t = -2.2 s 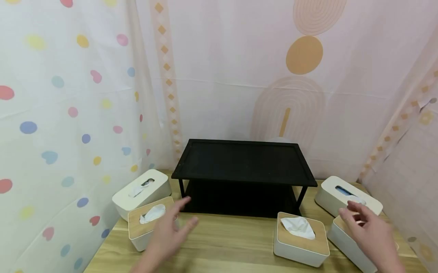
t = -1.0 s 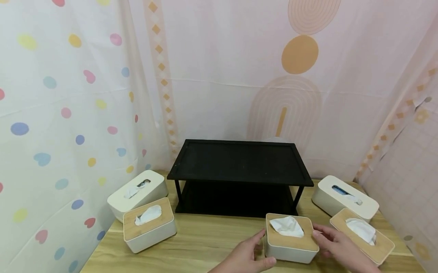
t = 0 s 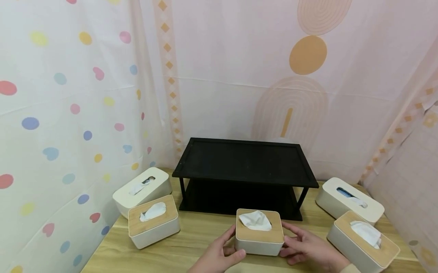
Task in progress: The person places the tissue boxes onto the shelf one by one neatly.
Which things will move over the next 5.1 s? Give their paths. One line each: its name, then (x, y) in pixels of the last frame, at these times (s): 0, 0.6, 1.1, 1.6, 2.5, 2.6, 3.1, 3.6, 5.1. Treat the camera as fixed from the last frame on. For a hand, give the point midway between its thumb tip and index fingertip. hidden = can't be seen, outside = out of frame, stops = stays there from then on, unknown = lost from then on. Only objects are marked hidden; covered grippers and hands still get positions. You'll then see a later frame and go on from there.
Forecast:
tissue box with wooden lid: (259, 231) (253, 230) (247, 228) (238, 220) (228, 214) (227, 213) (221, 205) (217, 199) (206, 193)
left hand: (230, 233) (223, 230) (217, 228) (210, 221) (202, 216) (202, 215) (196, 211) (197, 207) (195, 201)
right hand: (273, 228) (266, 227) (259, 225) (250, 219) (237, 213) (236, 212) (228, 205) (225, 196) (214, 196)

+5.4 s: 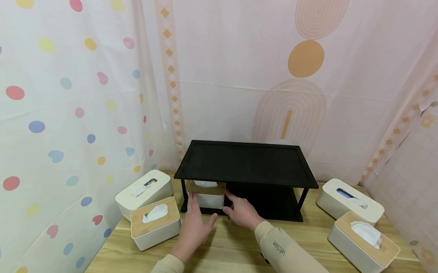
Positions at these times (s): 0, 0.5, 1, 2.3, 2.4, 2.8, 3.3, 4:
tissue box with wooden lid: (155, 222) (155, 222) (155, 222) (191, 226) (200, 227) (227, 232) (240, 231) (241, 214)
left hand: (195, 203) (196, 203) (184, 208) (162, 220) (171, 221) (198, 224) (211, 224) (213, 212)
right hand: (214, 198) (212, 198) (215, 204) (212, 225) (216, 225) (241, 227) (253, 227) (250, 216)

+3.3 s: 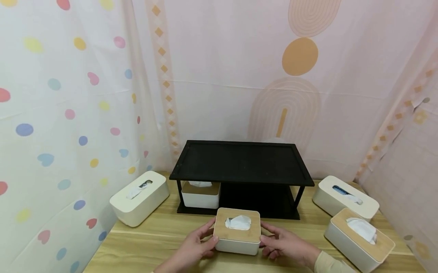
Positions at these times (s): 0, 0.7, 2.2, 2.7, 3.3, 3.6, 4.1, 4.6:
tissue box with wooden lid: (237, 231) (238, 214) (236, 205) (238, 200) (238, 199) stops
left hand: (208, 224) (210, 212) (212, 214) (216, 215) (218, 214) (219, 211) stops
right hand: (250, 226) (247, 216) (242, 208) (244, 203) (245, 207) stops

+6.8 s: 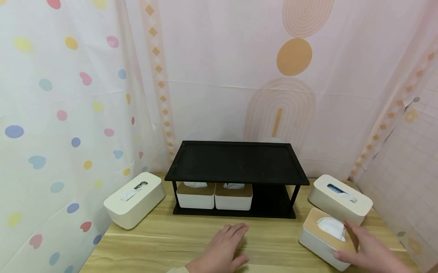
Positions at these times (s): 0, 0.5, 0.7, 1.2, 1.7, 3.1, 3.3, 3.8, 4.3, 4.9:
tissue box with wooden lid: (328, 237) (290, 236) (281, 233) (276, 231) stops
left hand: (239, 240) (248, 242) (247, 241) (246, 241) (246, 244) (246, 245) (247, 245) (247, 244) (247, 242) (248, 241)
right hand: (329, 233) (290, 230) (282, 227) (281, 225) (284, 228) (288, 228) stops

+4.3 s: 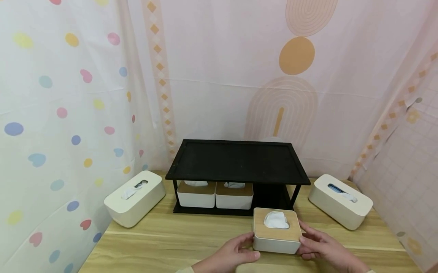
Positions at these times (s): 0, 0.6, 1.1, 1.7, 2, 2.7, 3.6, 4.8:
tissue box with wooden lid: (277, 230) (279, 230) (281, 228) (280, 221) (279, 218) (277, 211) (275, 206) (273, 199)
left hand: (247, 241) (249, 240) (250, 238) (250, 228) (250, 224) (250, 216) (252, 225) (251, 210)
right hand: (290, 227) (292, 227) (293, 225) (292, 220) (290, 217) (286, 211) (285, 213) (280, 209)

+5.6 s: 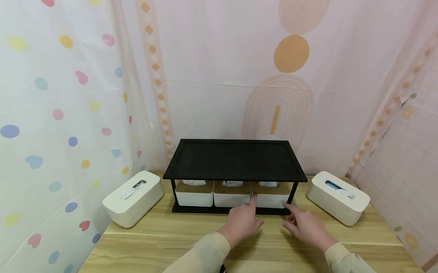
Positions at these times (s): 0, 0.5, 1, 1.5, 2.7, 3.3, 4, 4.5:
long cream tissue box: (133, 197) (133, 197) (133, 197) (135, 198) (142, 229) (204, 236) (231, 235) (231, 234)
left hand: (249, 206) (248, 206) (193, 205) (134, 192) (117, 225) (173, 228) (197, 228) (197, 228)
right hand: (271, 213) (272, 212) (274, 215) (230, 220) (200, 229) (223, 229) (249, 223) (250, 223)

